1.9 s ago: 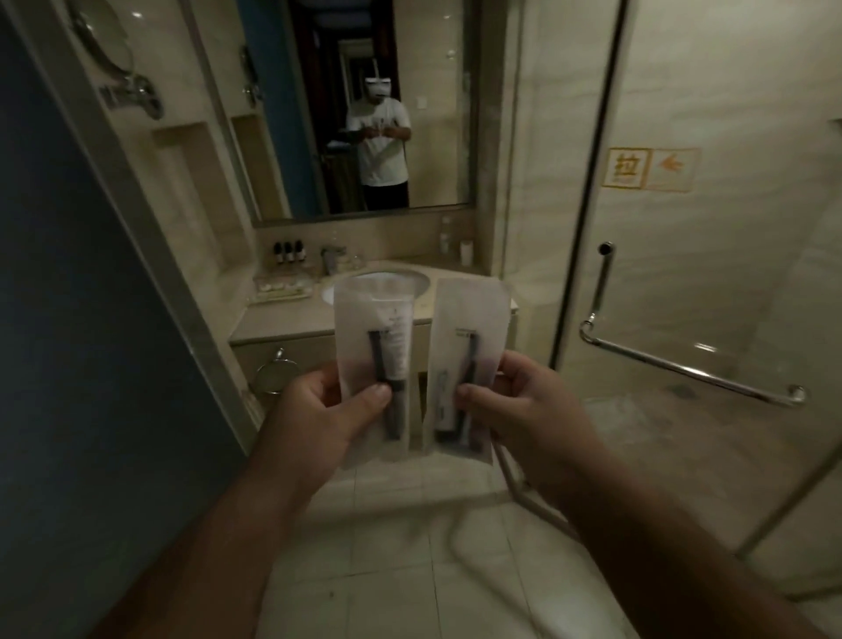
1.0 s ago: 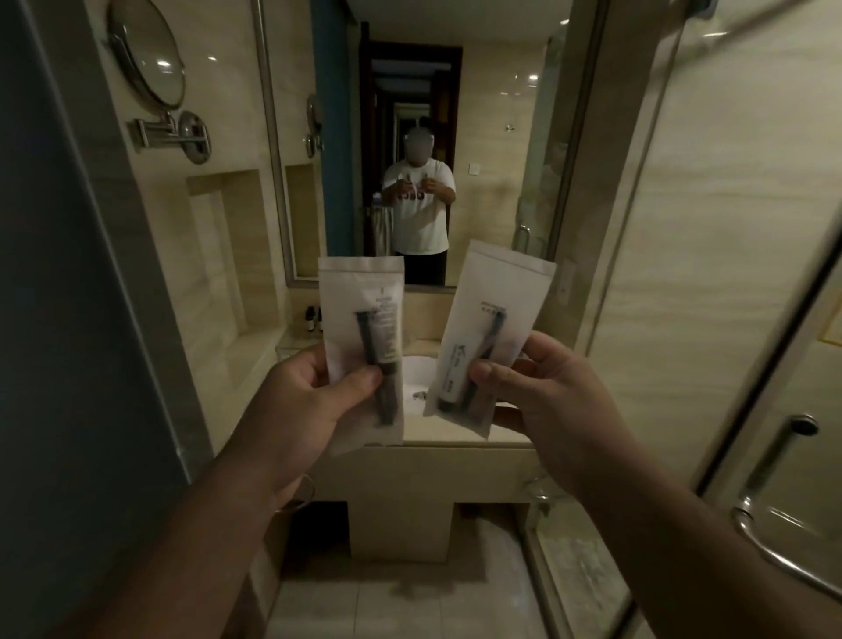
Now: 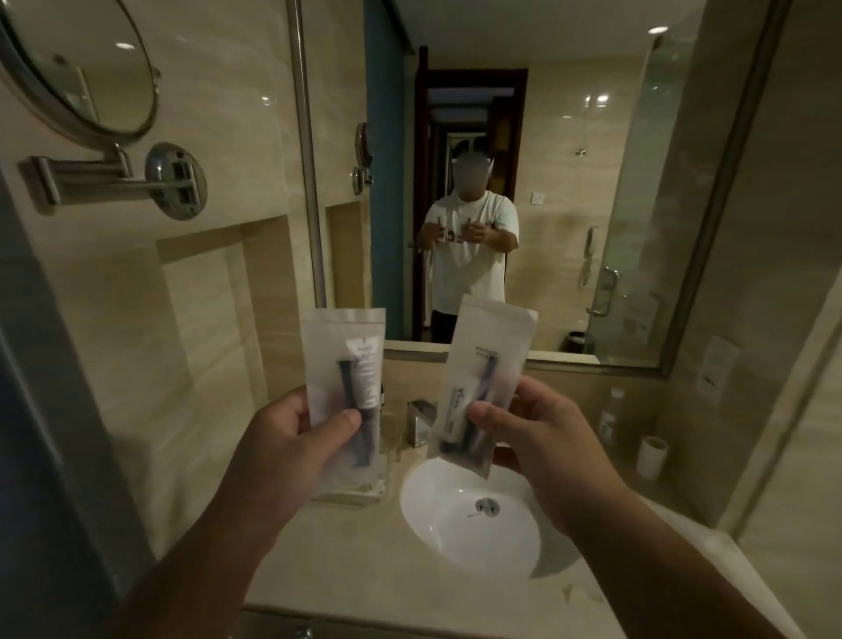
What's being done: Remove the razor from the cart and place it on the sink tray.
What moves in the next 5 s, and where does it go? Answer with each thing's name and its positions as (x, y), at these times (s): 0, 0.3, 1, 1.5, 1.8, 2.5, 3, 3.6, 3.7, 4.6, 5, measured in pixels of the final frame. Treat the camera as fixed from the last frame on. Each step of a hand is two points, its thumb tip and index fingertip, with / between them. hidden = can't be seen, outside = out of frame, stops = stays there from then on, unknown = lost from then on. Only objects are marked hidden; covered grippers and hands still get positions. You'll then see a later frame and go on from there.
razor in frosted packet: (345, 395) (321, 364) (344, 372) (358, 405) (362, 428) (365, 435) (353, 408) (353, 408) (353, 408) (353, 408) hidden
razor in frosted packet: (480, 385) (427, 353) (414, 381) (417, 407) (426, 420) (417, 438) (388, 437) (354, 455) (355, 457) (358, 439) hidden
left hand: (353, 414)/(353, 402) (329, 378)/(331, 369) (341, 388)/(341, 386) (346, 426)/(343, 427) (354, 447)/(357, 445) (359, 461)/(366, 452) (361, 437)/(363, 442) (337, 451)/(336, 448) (338, 455)/(336, 450) (352, 413)/(349, 404) (433, 363)/(433, 353)
right hand: (478, 411)/(471, 389) (432, 375)/(428, 360) (415, 393)/(409, 387) (419, 416)/(412, 409) (426, 422)/(421, 421) (417, 438)/(414, 434) (384, 442)/(380, 445) (384, 452)/(386, 448) (383, 453)/(382, 452) (406, 419)/(401, 423) (492, 375)/(491, 378)

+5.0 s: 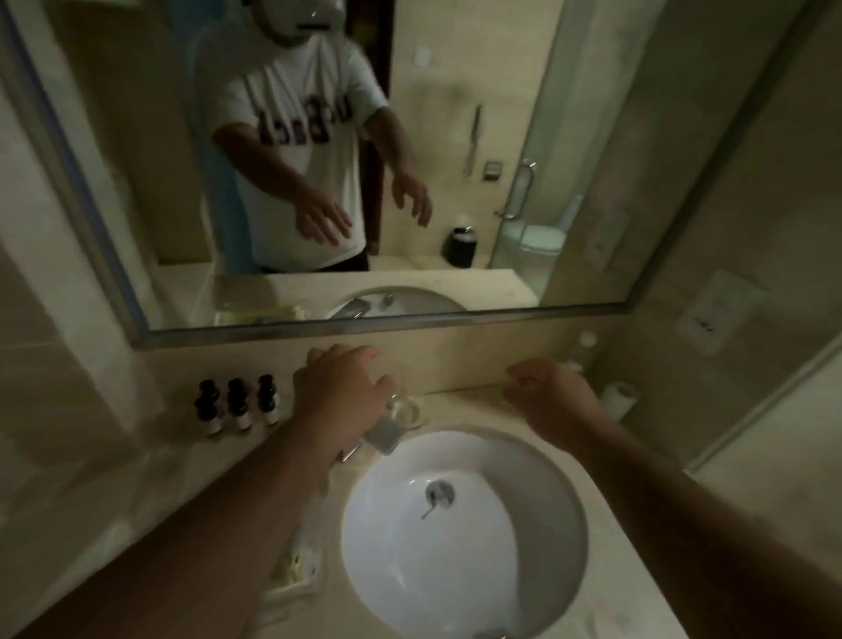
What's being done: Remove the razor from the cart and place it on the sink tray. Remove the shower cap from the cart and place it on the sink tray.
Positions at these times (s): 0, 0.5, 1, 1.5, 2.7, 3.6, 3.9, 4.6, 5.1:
left hand: (390, 373)/(378, 345) (840, 298)/(777, 232) unknown
right hand: (503, 388)/(499, 390) outside unknown

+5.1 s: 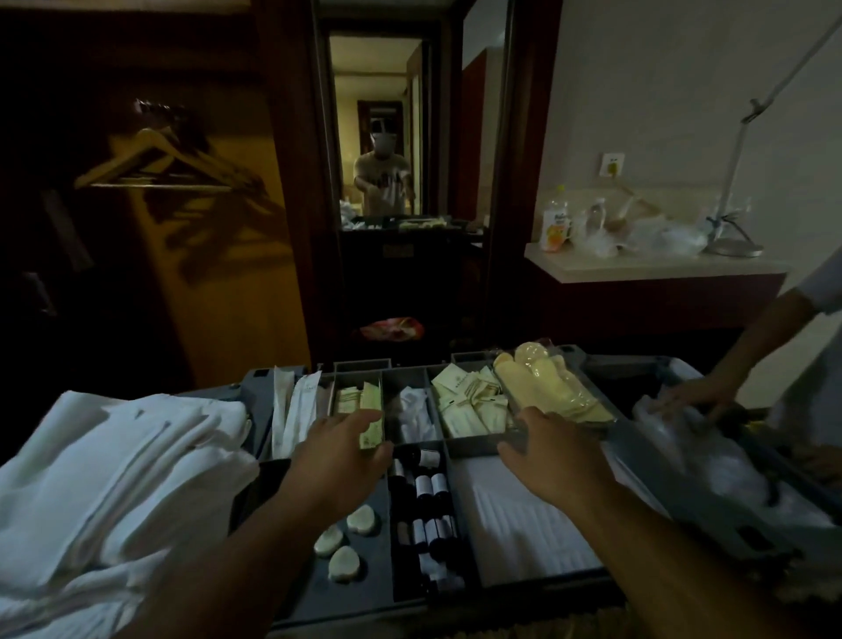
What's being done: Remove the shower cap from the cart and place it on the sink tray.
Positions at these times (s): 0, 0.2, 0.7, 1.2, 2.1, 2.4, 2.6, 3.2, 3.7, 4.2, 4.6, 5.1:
cream sachet with gold stripes: hidden hidden hidden (455, 376) (458, 380) (458, 378) (460, 379) (415, 368) (270, 374) outside hidden hidden
cream sachet with gold stripes and black mark: hidden hidden hidden (459, 413) (500, 394) (502, 393) (508, 394) (492, 380) (346, 361) (123, 460) hidden hidden
left hand: (388, 440)/(379, 406) (411, 425)/(405, 400) (424, 409)/(419, 391) (404, 418)/(400, 397) (458, 420)/(460, 391) (456, 416)/(453, 377) (457, 410)/(457, 384) (410, 362)/(410, 368) (263, 372)/(266, 366) outside unknown
right hand: (497, 440)/(517, 416) (506, 441)/(525, 423) (490, 412)/(513, 403) (455, 423)/(475, 421) (502, 389)/(512, 381) (503, 389)/(513, 379) (508, 390)/(519, 379) (492, 382)/(490, 377) (348, 361)/(344, 355) (114, 465)/(105, 460) unknown

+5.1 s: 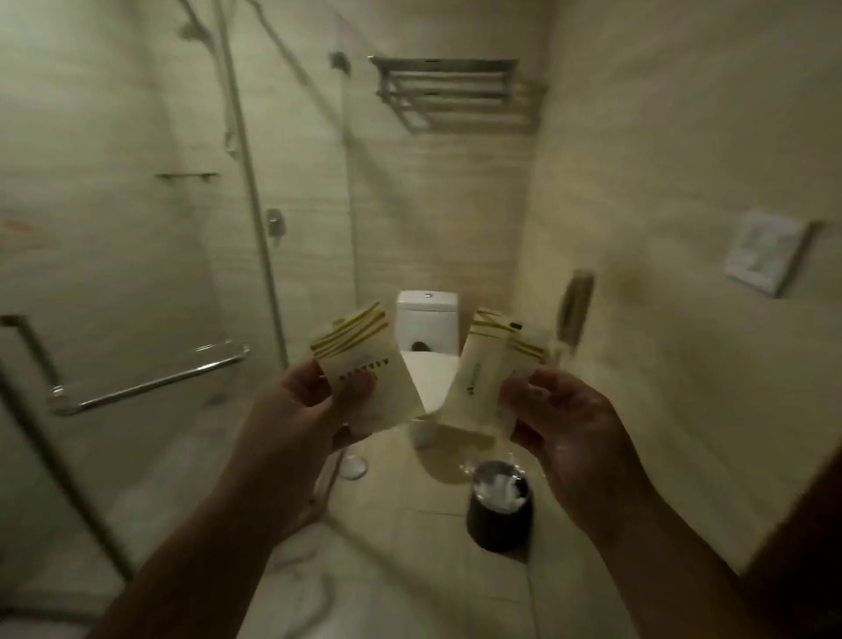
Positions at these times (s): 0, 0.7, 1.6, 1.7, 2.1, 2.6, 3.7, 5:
cream sachet with gold stripes: (366, 372) outside outside outside outside outside hidden hidden
cream sachet with gold stripes and black mark: (491, 374) (85, 353) outside outside outside outside outside outside
left hand: (372, 378)/(374, 357) outside outside outside outside outside unknown
right hand: (512, 387)/(499, 372) (100, 365)/(101, 355) outside outside outside outside outside outside

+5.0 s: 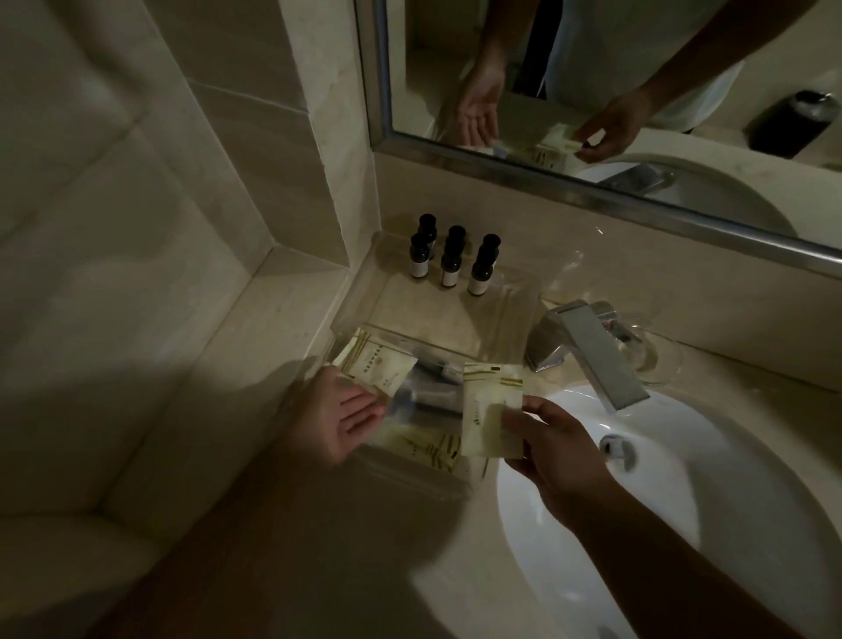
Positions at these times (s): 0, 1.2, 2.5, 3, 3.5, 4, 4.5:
cream sachet with gold stripes and black mark: (492, 410) (425, 408) (454, 382) stops
clear acrylic drawer tray: (401, 415) (401, 415) (401, 415) (401, 415) (410, 383) (414, 363) (419, 353)
left hand: (350, 369)/(373, 389) (395, 420)/(390, 422) (347, 474)/(350, 467) (349, 444)/(350, 446) (358, 409)/(362, 415) (435, 397)/(355, 397) (427, 379)/(350, 384)
right hand: (504, 414)/(500, 403) (495, 416)/(469, 431) (469, 491)/(462, 497) (483, 478)/(475, 479) (483, 450)/(478, 453) (486, 428)/(481, 432) (490, 419)/(483, 420)

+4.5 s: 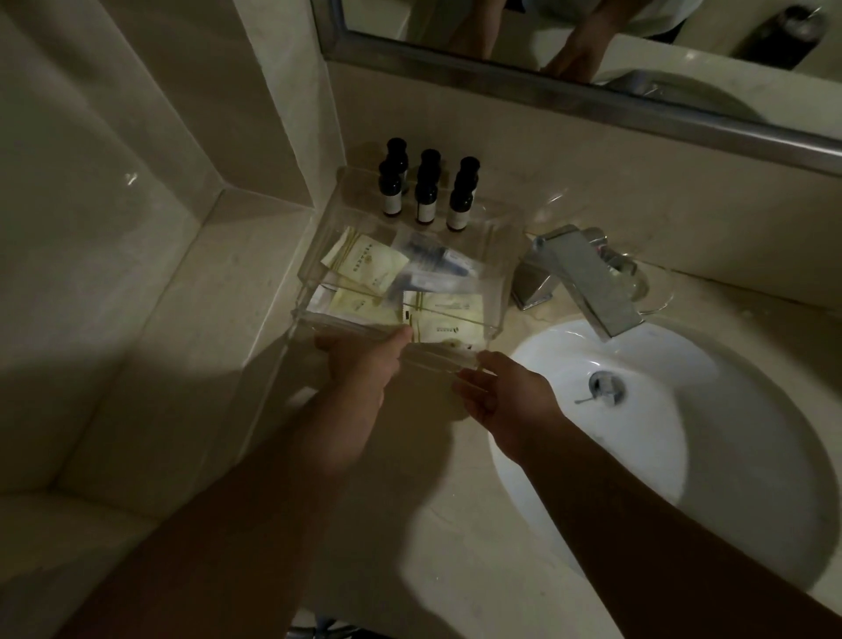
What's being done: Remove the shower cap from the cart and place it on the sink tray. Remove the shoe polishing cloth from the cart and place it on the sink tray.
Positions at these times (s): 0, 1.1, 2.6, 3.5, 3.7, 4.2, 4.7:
clear acrylic drawer tray: (399, 299) (413, 255) hidden hidden hidden hidden hidden
left hand: (409, 325)/(328, 337) (359, 262)/(384, 296) unknown
right hand: (478, 360)/(471, 361) (511, 308)/(504, 319) unknown

